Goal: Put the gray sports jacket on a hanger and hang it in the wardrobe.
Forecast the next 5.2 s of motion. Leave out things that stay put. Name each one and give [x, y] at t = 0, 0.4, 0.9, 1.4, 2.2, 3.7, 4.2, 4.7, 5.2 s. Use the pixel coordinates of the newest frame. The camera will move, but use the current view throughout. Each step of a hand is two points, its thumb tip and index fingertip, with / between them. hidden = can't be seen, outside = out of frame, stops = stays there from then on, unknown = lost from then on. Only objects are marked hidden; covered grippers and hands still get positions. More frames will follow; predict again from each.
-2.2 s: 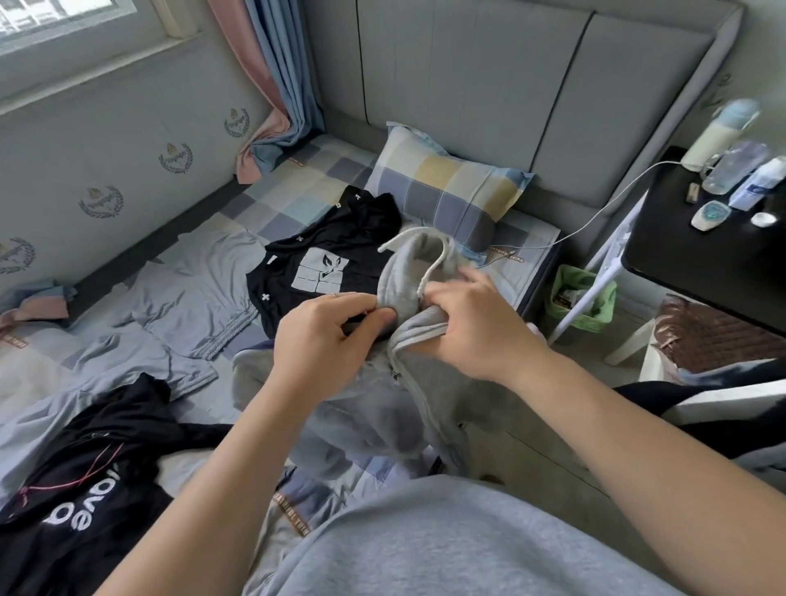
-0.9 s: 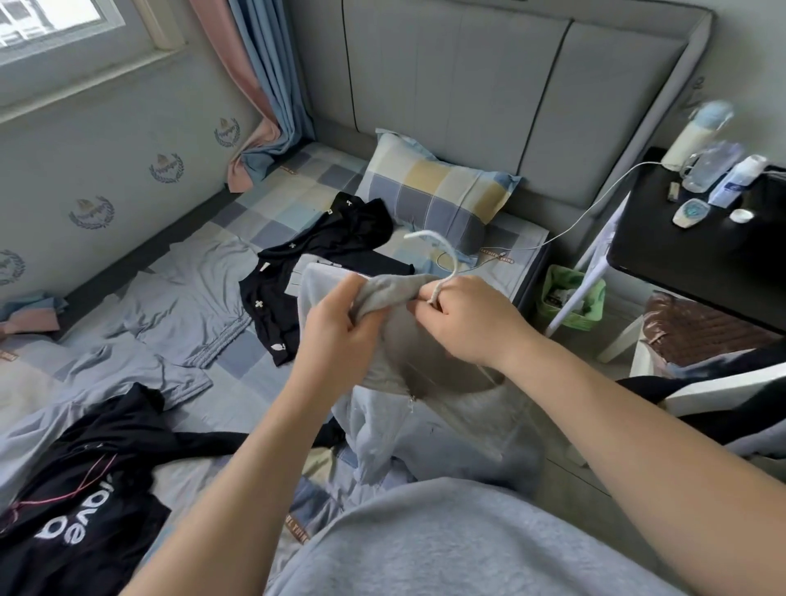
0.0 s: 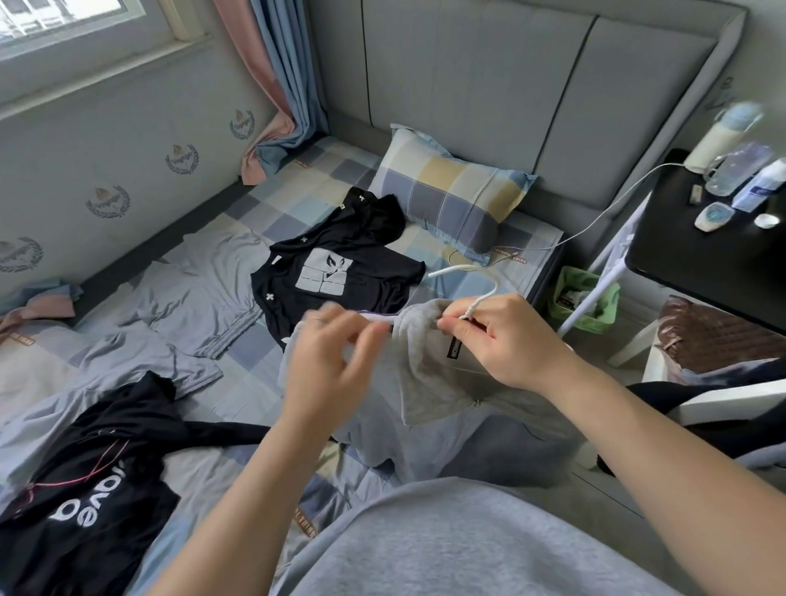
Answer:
gray sports jacket with navy stripes: [430, 399] [425, 398] [418, 395] [439, 402] [416, 375] [417, 382] [618, 447] outside outside
white wire hanger: [468, 313] [486, 308] [497, 312] [463, 305] [376, 288] [431, 266] [678, 341] outside hidden
left hand: [382, 321]/[373, 351] [358, 337]/[343, 358] [350, 309]/[312, 325] [424, 329]/[400, 331] [336, 311]/[335, 305] [399, 270]/[376, 294] [642, 332]/[603, 341] outside outside
right hand: [442, 318]/[444, 332] [459, 318]/[454, 327] [470, 317]/[469, 331] [439, 315]/[437, 324] [532, 303]/[524, 309] [525, 295]/[520, 319] outside/[772, 480] outside unknown

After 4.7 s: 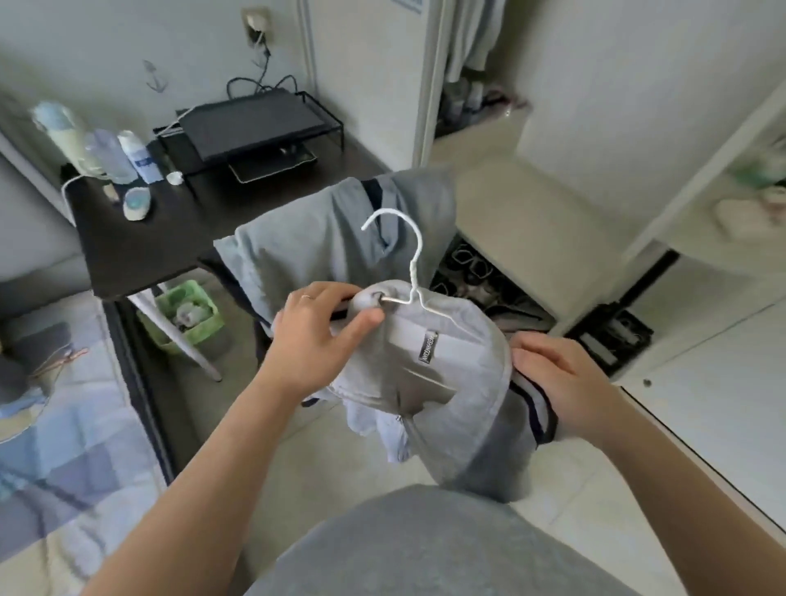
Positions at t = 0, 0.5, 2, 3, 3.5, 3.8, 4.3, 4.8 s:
gray sports jacket with navy stripes: [430, 399] [577, 314] outside outside outside outside outside outside
white wire hanger: [415, 295] [637, 174] outside outside outside outside outside outside
left hand: [379, 309]/[368, 305] [550, 285]/[537, 255] outside outside outside outside outside outside
right hand: [507, 348]/[509, 381] [649, 290]/[643, 310] outside outside outside outside outside outside

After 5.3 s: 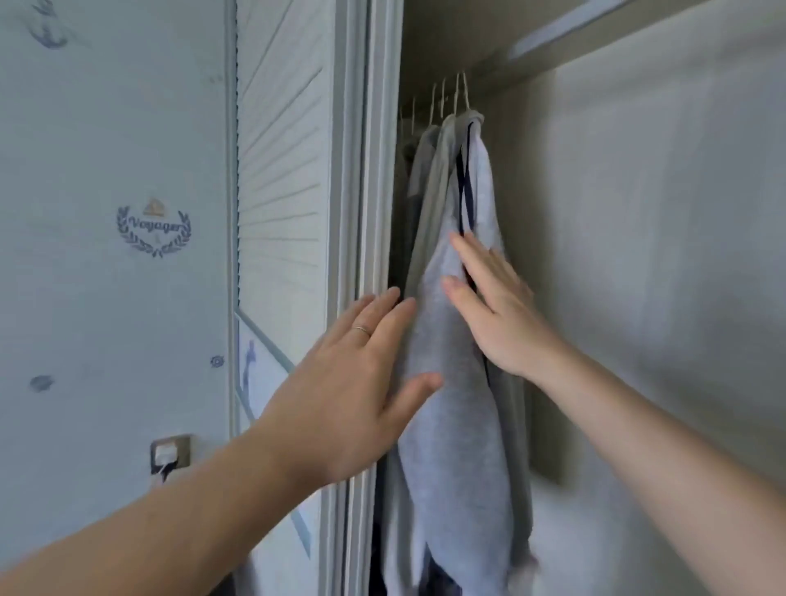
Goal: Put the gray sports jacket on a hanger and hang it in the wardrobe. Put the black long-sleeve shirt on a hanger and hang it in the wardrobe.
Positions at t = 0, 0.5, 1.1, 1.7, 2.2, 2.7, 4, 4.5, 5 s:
gray sports jacket with navy stripes: [461, 393] outside hidden hidden hidden hidden hidden hidden hidden

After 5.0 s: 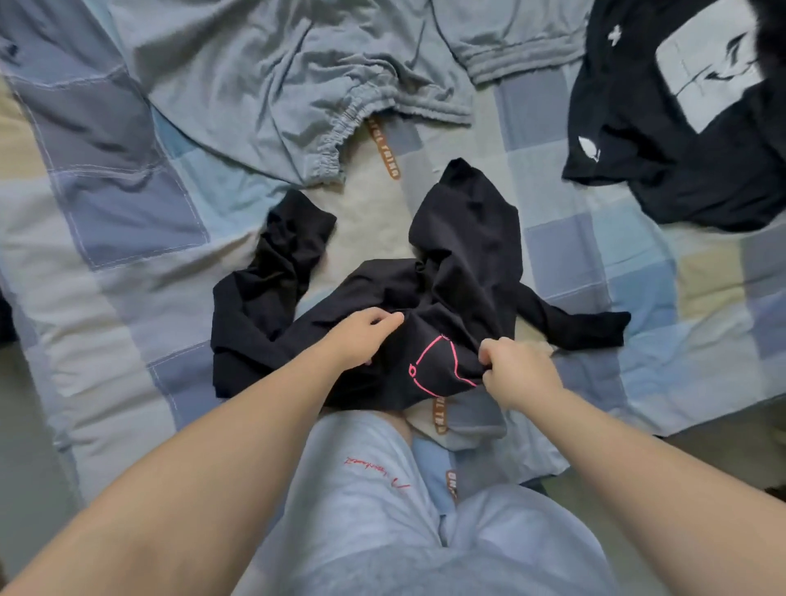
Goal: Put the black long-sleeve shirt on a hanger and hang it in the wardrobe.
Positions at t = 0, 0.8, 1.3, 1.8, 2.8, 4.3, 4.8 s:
black long-sleeve shirt: [418, 313] [421, 336] [467, 340] [520, 384] outside hidden hidden
left hand: [403, 317]/[395, 318] [410, 369]/[395, 333] [442, 375]/[450, 348] [460, 360]/[468, 365] unknown
right hand: [496, 365]/[486, 359] [478, 369]/[468, 356] [542, 452]/[530, 441] [578, 456]/[583, 452] outside unknown

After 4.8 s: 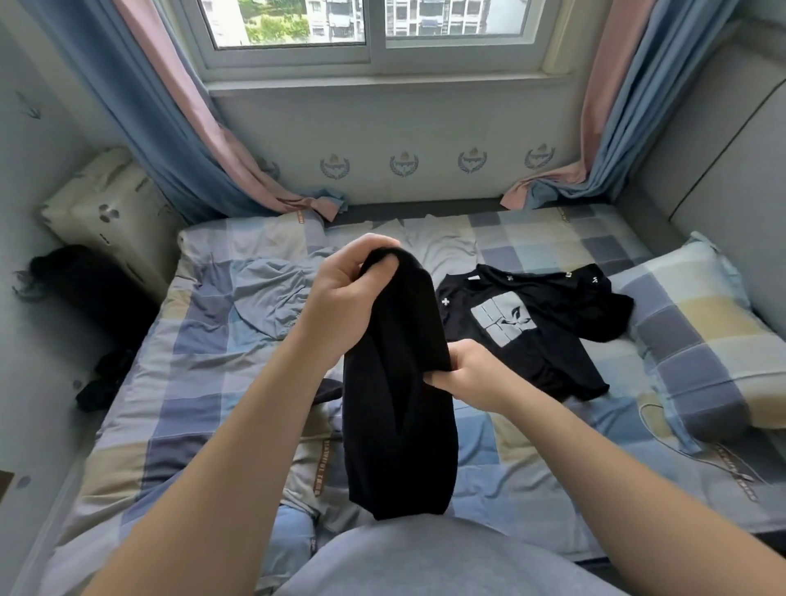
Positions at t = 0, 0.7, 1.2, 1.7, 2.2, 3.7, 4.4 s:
black long-sleeve shirt: [399, 399] [422, 399] [403, 421] [390, 411] [411, 416] [393, 423] [446, 424]
left hand: [391, 260]/[409, 258] [391, 335]/[391, 324] [382, 373]/[395, 374] [402, 322]/[425, 323] [386, 323]/[374, 317] [378, 336]/[399, 338] [446, 427]/[432, 412]
right hand: [424, 375]/[430, 386] [469, 339]/[477, 344] [445, 310]/[456, 313] [402, 387]/[396, 365] [448, 367]/[466, 395] [423, 407]/[410, 405] [425, 322]/[438, 362]

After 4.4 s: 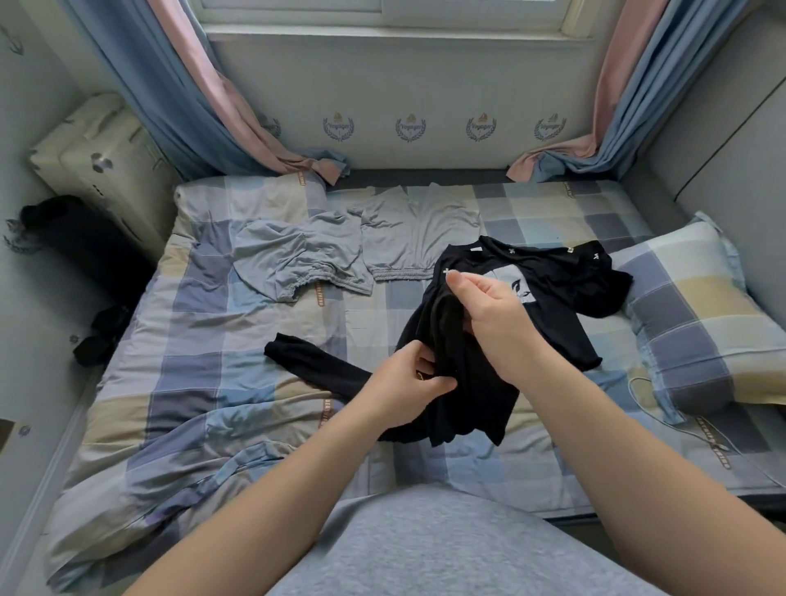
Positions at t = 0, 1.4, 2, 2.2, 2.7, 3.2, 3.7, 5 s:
black long-sleeve shirt: [457, 375] [434, 344] [405, 403] [399, 418] [425, 391] [426, 420] [411, 414] outside
left hand: [455, 379]/[442, 365] [436, 365]/[429, 322] [412, 332]/[417, 338] [426, 345]/[426, 345] [394, 386]/[402, 387] [414, 345]/[410, 360] [330, 340]/[343, 334] outside
right hand: [443, 274]/[453, 314] [468, 283]/[454, 296] [450, 346]/[460, 299] [421, 376]/[404, 354] [457, 316]/[439, 321] [437, 392]/[439, 359] [498, 394]/[485, 385] outside

